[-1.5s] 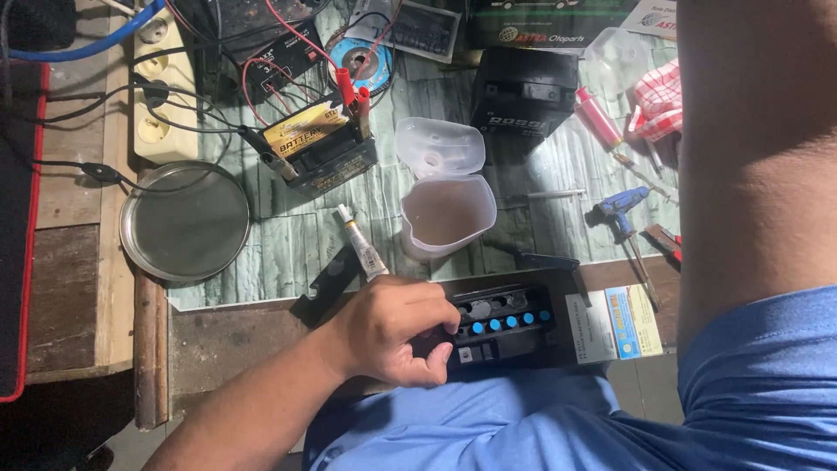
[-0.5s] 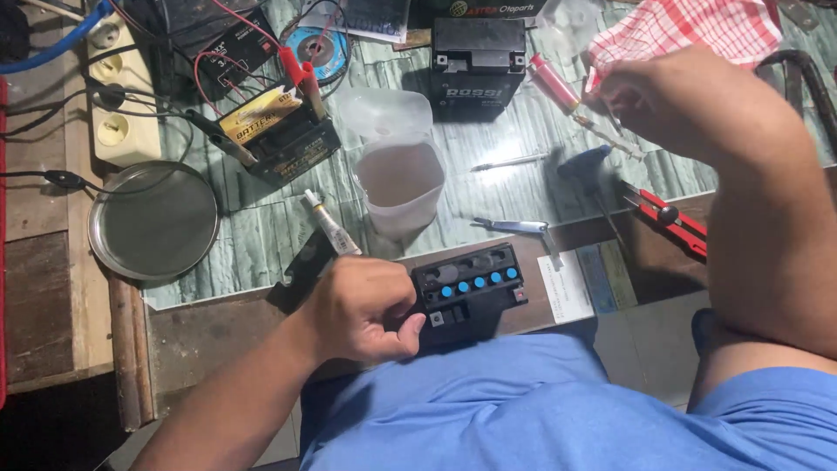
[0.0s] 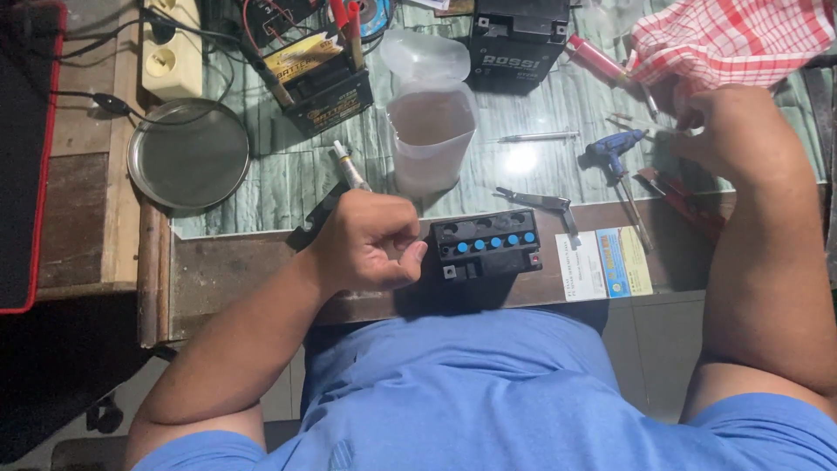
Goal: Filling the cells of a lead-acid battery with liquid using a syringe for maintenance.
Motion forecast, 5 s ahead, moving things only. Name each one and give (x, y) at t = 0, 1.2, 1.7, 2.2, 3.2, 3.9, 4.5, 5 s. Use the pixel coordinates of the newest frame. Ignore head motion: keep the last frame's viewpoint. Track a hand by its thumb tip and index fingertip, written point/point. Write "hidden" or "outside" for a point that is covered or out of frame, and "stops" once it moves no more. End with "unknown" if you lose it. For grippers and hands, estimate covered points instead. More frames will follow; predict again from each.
slim clear syringe with brownish tip: (637, 127) (485, 227) (459, 228) (463, 238) (462, 234) (462, 234) (472, 219) (464, 233)
left hand: (418, 247)/(393, 251) (412, 236)/(402, 243) (422, 237)/(403, 239) (437, 255)/(432, 229) (448, 245)/(468, 245) (448, 246)/(468, 242) (447, 246)/(471, 234) (447, 250)/(471, 236)
right hand: (678, 144)/(685, 134) (510, 227)/(512, 216) (444, 249)/(422, 231) (448, 257)/(452, 244) (463, 252)/(441, 248) (463, 250)/(443, 242) (478, 220)/(465, 200) (472, 241)/(468, 229)

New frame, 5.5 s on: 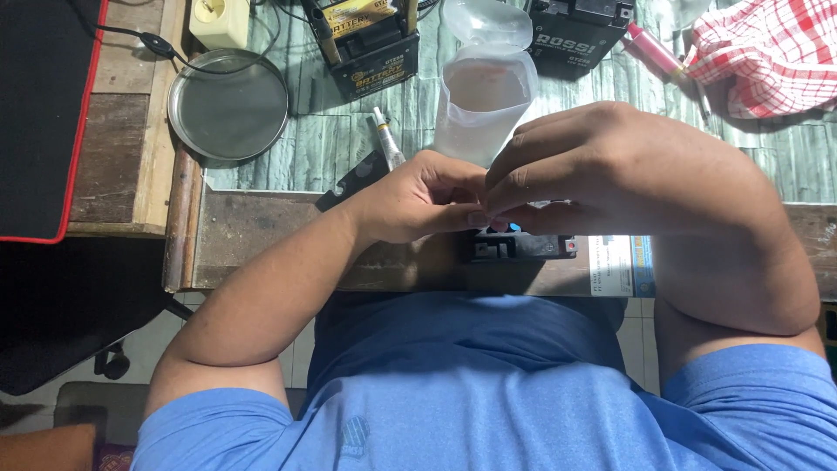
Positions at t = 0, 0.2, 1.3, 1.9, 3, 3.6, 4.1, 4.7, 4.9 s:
left hand: (488, 218)/(506, 218) (487, 219)/(507, 216) (488, 221)/(508, 219) (487, 221)/(498, 221) (481, 232)/(486, 222) (482, 234)/(487, 224) (482, 233)/(486, 227) (482, 232)/(484, 221) (477, 230)/(482, 218)
right hand: (510, 225)/(489, 210) (531, 218)/(510, 212) (511, 225)/(501, 216) (505, 231)/(486, 219) (508, 225)/(500, 216) (538, 217)/(534, 214) (531, 209)/(541, 202) (483, 231)/(451, 152) (489, 255)/(459, 166)

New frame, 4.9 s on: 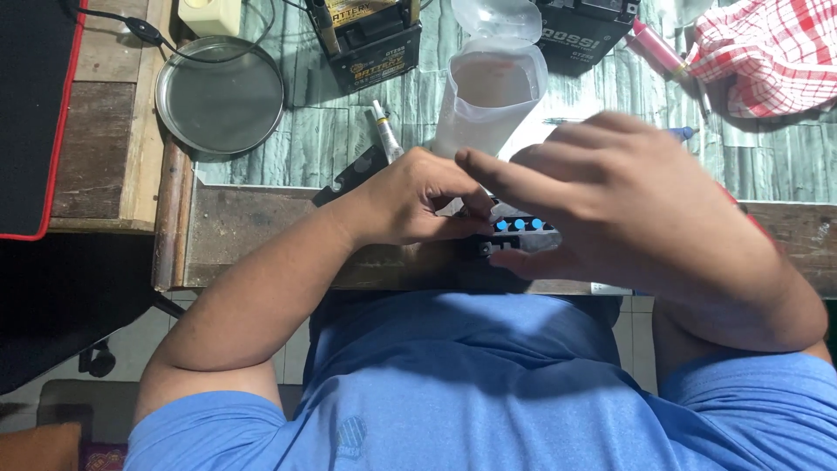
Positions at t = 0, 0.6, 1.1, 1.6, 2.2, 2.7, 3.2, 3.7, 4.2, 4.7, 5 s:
slim clear syringe with brownish tip: (504, 211) (559, 185) (564, 169) (568, 154) stops
slim clear syringe with white plunger: (560, 120) (560, 120) (560, 120) (642, 79) hidden (532, 170) (520, 200) (517, 202) (514, 201) (517, 206) (520, 200)
left hand: (483, 231)/(489, 219) (485, 223)/(502, 180) (492, 233)/(474, 229) (479, 216)/(467, 220) (478, 205)/(468, 208) (482, 201)/(490, 191) (461, 200)/(492, 198) (459, 207)/(492, 201) (485, 238)/(486, 207) (490, 234)/(489, 204) (488, 231)/(484, 205)
right hand: (498, 257)/(470, 166) (598, 159)/(606, 175) (640, 136)/(638, 131) (644, 113)/(647, 99) (593, 170)/(669, 127) (532, 209)/(572, 178) (507, 232)/(527, 198) (506, 231)/(528, 196) (511, 232)/(530, 196) (521, 228)/(558, 218) (536, 219)/(582, 205)

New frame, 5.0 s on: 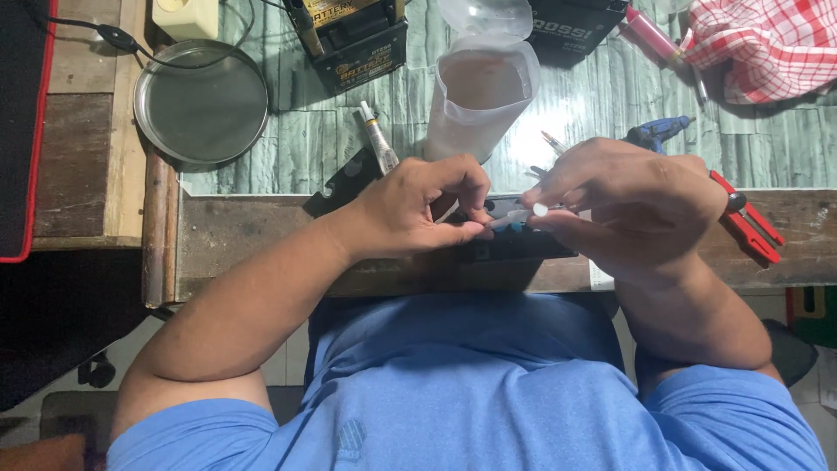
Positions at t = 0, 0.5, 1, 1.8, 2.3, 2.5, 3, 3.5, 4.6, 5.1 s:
slim clear syringe with white plunger: (514, 217) (531, 212) (539, 212) (534, 211) stops
left hand: (483, 233)/(478, 207) (487, 233)/(472, 209) (486, 235)/(473, 209) (484, 235)/(471, 206) (474, 235)/(476, 202) (465, 228)/(476, 200) (478, 225)/(488, 204) stops
right hand: (532, 222)/(580, 207) (566, 211)/(643, 191) (592, 197)/(648, 196) (519, 235)/(585, 153) (521, 234)/(620, 160) (555, 192)/(547, 202) (521, 225)/(587, 167) (522, 228)/(583, 162) (518, 229)/(601, 148) (519, 229)/(603, 150)

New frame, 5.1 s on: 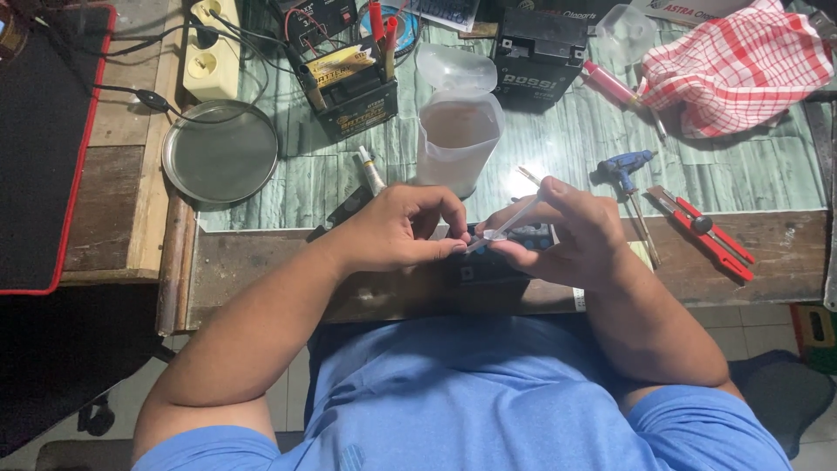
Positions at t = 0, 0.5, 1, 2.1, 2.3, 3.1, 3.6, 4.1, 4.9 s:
right hand: (494, 250)/(548, 177) (495, 250)/(543, 179) (496, 248)/(543, 175) (498, 249)/(548, 177) (499, 249)/(545, 177) (513, 245)/(550, 180) (506, 248)/(549, 179) (498, 248)/(548, 174) (506, 244)/(551, 177)

